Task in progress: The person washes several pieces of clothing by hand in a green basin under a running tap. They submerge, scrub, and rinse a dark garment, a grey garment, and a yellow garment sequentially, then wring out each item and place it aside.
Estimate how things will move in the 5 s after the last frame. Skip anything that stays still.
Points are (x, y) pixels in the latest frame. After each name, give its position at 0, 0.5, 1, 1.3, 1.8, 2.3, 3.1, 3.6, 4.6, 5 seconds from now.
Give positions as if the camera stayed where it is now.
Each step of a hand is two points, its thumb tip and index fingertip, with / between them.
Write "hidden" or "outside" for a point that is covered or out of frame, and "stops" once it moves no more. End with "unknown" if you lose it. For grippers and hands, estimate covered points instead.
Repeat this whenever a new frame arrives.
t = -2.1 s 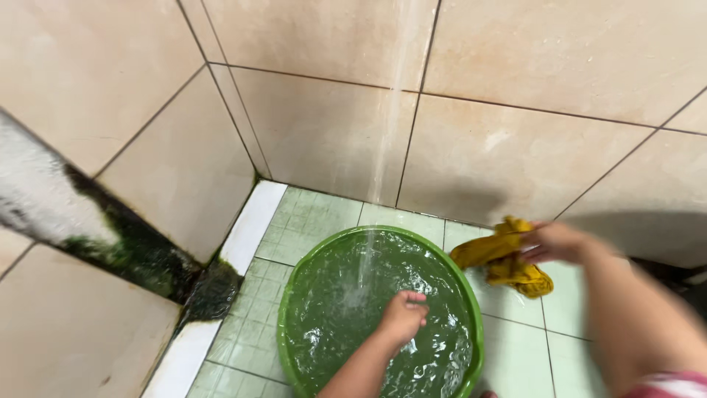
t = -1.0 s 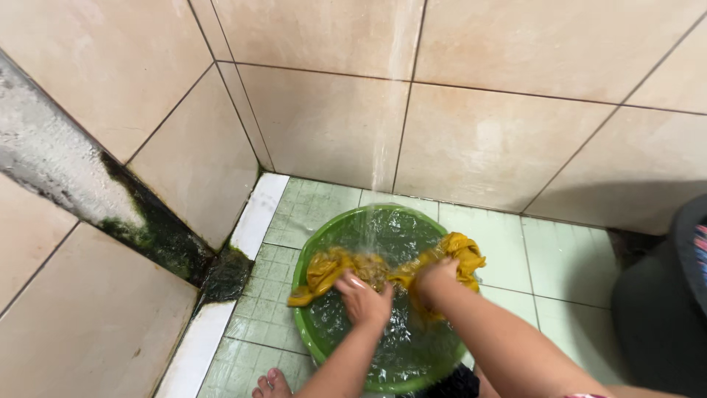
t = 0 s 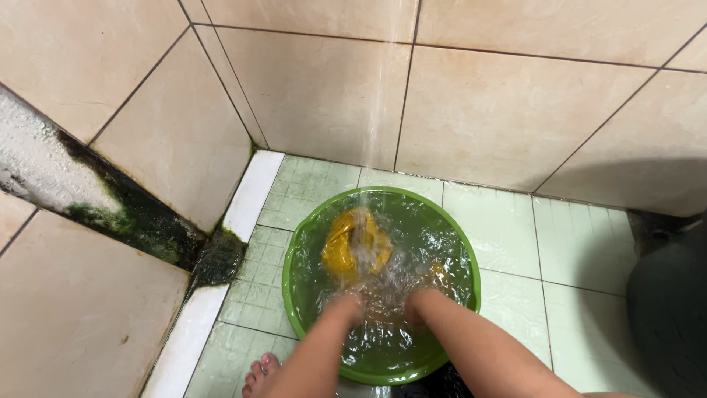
yellow garment: (365, 260) (380, 265) (377, 264) (355, 261) (367, 262) (355, 261) (385, 279) (387, 292) (410, 161) (454, 64)
left hand: (363, 304)/(359, 298) (341, 233)/(329, 229) (332, 253)/(331, 246) (389, 251)/(371, 228) (358, 255)/(356, 233) (395, 292)/(379, 289) (346, 247)/(333, 231) (337, 271)/(331, 264) outside unknown
right hand: (418, 325)/(418, 325) (413, 246)/(419, 237) (421, 264)/(419, 244) (393, 226)/(394, 231) (393, 259)/(413, 244) (391, 255)/(397, 239) (428, 240)/(418, 226) (414, 258)/(403, 250) outside outside

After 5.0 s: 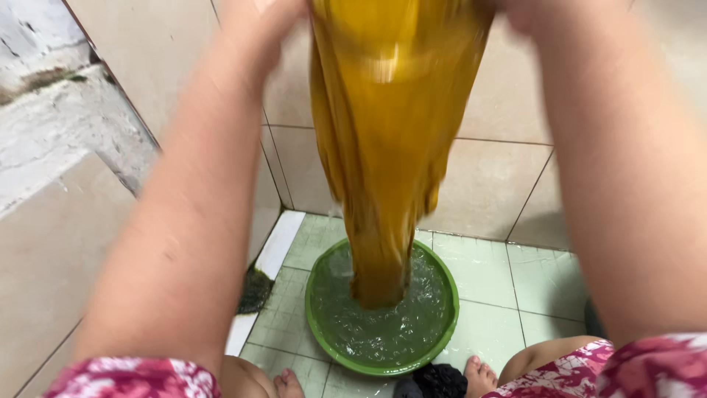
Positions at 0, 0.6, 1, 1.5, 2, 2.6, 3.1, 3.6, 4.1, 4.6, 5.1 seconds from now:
yellow garment: (384, 138) (383, 299) (382, 299) (380, 300) (394, 291) (379, 289) (380, 280) (378, 286) (382, 296) (385, 278) (365, 289)
right hand: (427, 50)/(418, 39) (385, 315)/(388, 284) (406, 277)/(403, 264) (349, 240)/(360, 236) (374, 249)/(373, 256) (371, 224)/(365, 236) (370, 217)/(362, 238) (368, 214)/(374, 238) (357, 238)/(361, 240) (368, 232)/(369, 246) (371, 227)/(363, 242)

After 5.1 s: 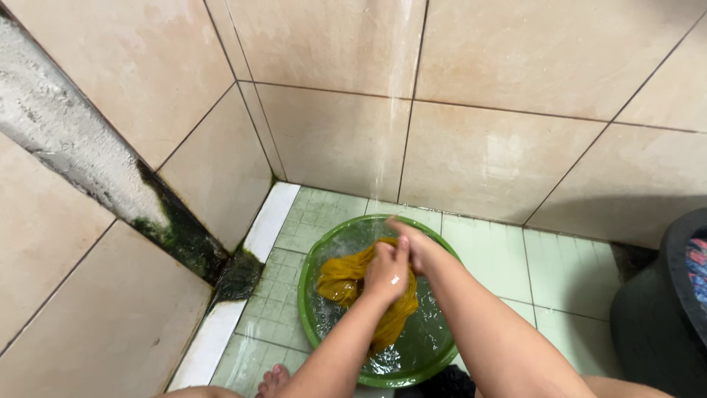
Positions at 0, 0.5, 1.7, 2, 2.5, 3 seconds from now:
yellow garment: (370, 290) (388, 273) (392, 337) (382, 307) (385, 297) (379, 264)
left hand: (389, 240)/(388, 247) (388, 235)/(380, 238) (370, 313)/(365, 304) (364, 266)/(360, 269) (355, 250)/(364, 254) (357, 217)/(341, 197)
right hand: (379, 219)/(369, 235) (398, 210)/(374, 235) (372, 316)/(382, 304) (396, 271)/(395, 270) (407, 239)/(404, 241) (390, 178)/(411, 181)

